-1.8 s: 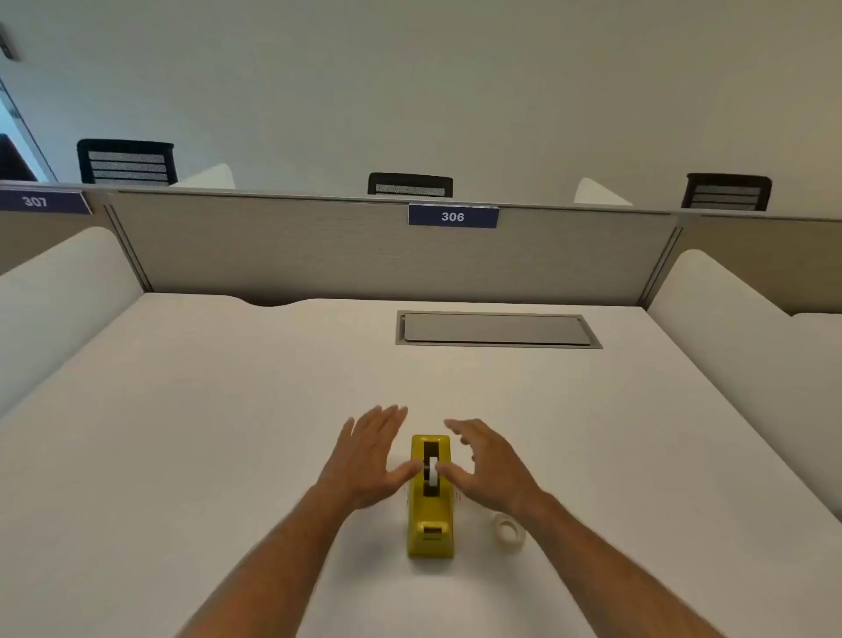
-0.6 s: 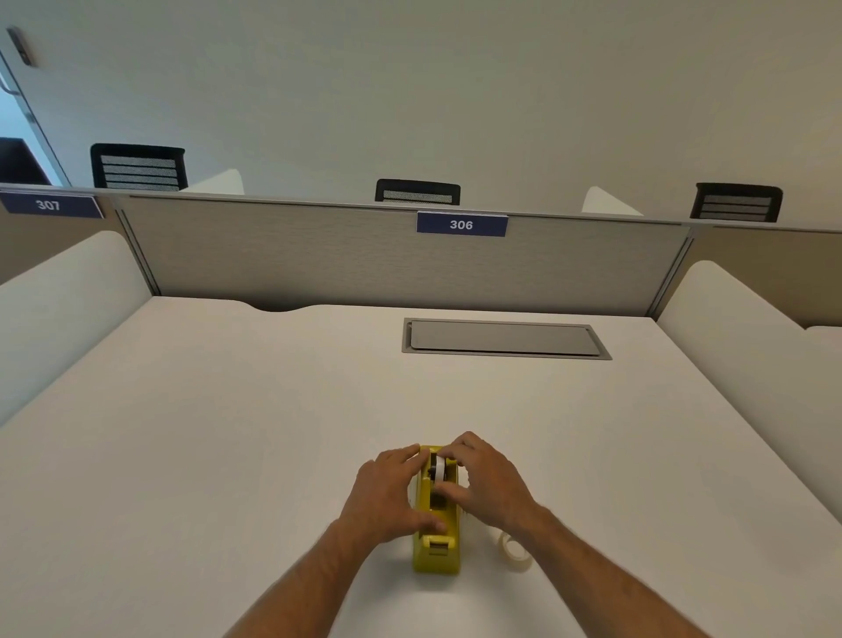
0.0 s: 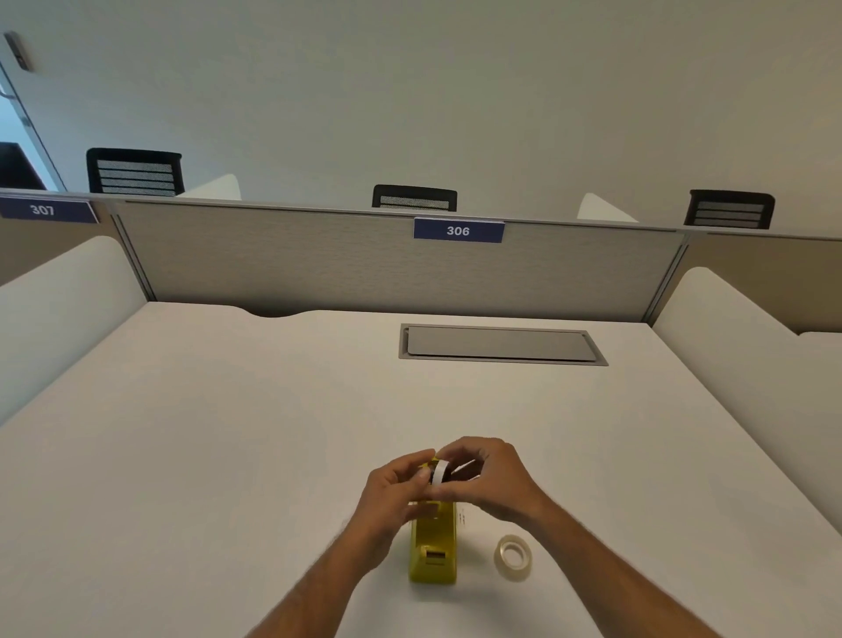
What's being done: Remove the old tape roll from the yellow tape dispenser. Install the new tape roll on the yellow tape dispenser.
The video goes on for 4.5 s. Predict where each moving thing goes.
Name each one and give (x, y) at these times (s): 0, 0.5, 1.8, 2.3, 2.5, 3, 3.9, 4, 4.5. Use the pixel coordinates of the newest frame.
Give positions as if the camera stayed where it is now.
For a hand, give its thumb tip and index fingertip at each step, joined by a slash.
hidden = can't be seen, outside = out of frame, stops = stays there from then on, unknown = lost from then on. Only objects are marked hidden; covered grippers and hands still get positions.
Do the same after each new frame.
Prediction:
thin white tape roll: (439, 472) (447, 479) (495, 508) (489, 514) stops
full cream tape roll: (513, 556) (513, 556) (513, 556) (513, 556) (513, 556) (503, 535) (461, 475) stops
black tape spindle: (433, 472) (448, 479) (441, 475) (442, 475) (444, 481) (443, 480) (450, 476) stops
left hand: (428, 472)/(440, 456) (433, 477)/(453, 469) (443, 480)/(441, 462) (445, 480)/(444, 462) (446, 483)/(445, 464) (444, 484)/(443, 466) (451, 485)/(452, 461) stops
right hand: (428, 493)/(435, 462) (439, 492)/(443, 471) (495, 505)/(498, 505) (483, 487)/(488, 487) (481, 530)/(495, 514) (484, 539)/(493, 512) (457, 494)/(459, 462) stops

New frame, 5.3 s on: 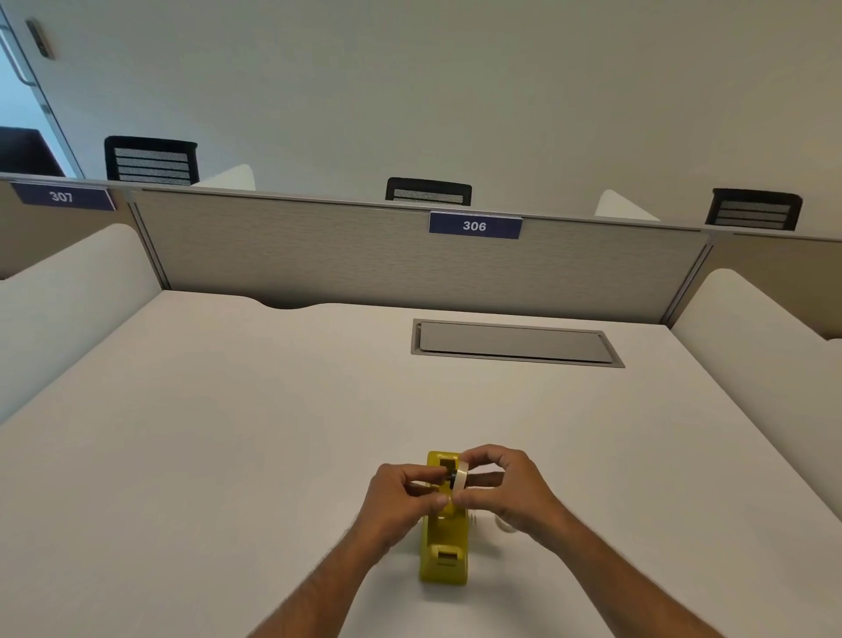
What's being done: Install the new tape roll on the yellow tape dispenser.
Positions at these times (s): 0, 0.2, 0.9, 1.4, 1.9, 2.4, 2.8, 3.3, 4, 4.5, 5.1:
full cream tape roll: (459, 481) (454, 479) (450, 485) (450, 489) stops
left hand: (451, 499)/(448, 467) (457, 512)/(439, 453) (452, 530)/(431, 450) (450, 516)/(437, 451) (454, 513)/(448, 464) stops
right hand: (447, 503)/(457, 465) (443, 503)/(451, 465) (444, 504)/(444, 462) (445, 502)/(445, 462) (448, 490)/(444, 481) (446, 492)/(442, 475) (445, 494)/(440, 479) (446, 497)/(442, 474) (450, 490)/(443, 479) (451, 495)/(443, 478) (454, 482)/(445, 473)

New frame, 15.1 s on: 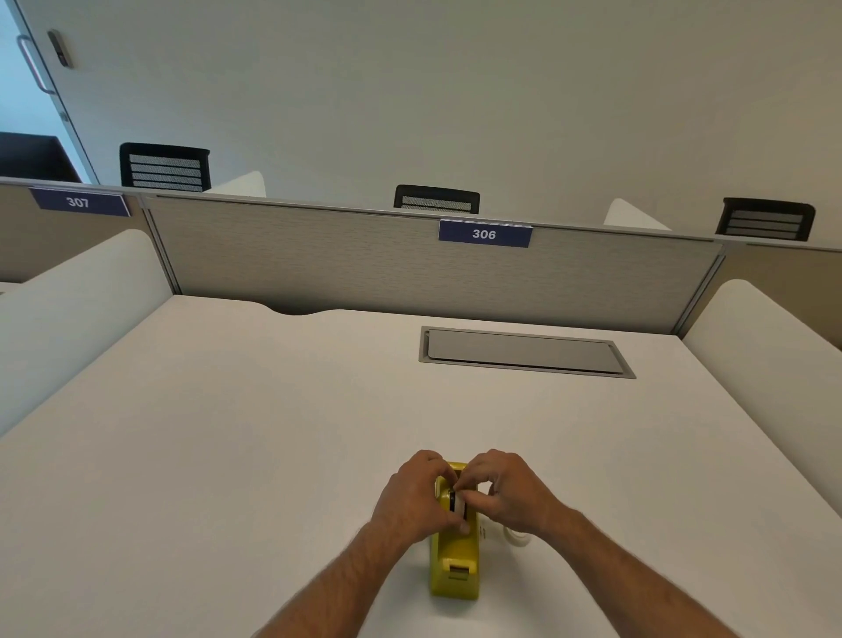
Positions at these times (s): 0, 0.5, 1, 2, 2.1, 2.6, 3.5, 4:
left hand: (473, 529)/(457, 479) (474, 527)/(457, 479) (467, 534)/(456, 482) (455, 544)/(450, 462) stops
right hand: (461, 496)/(454, 493) (458, 503)/(454, 495) (458, 507)/(463, 505) (463, 508)/(471, 507) (462, 509)/(470, 508) (461, 525)/(463, 519) (460, 581)/(463, 573) (462, 591)/(467, 580)

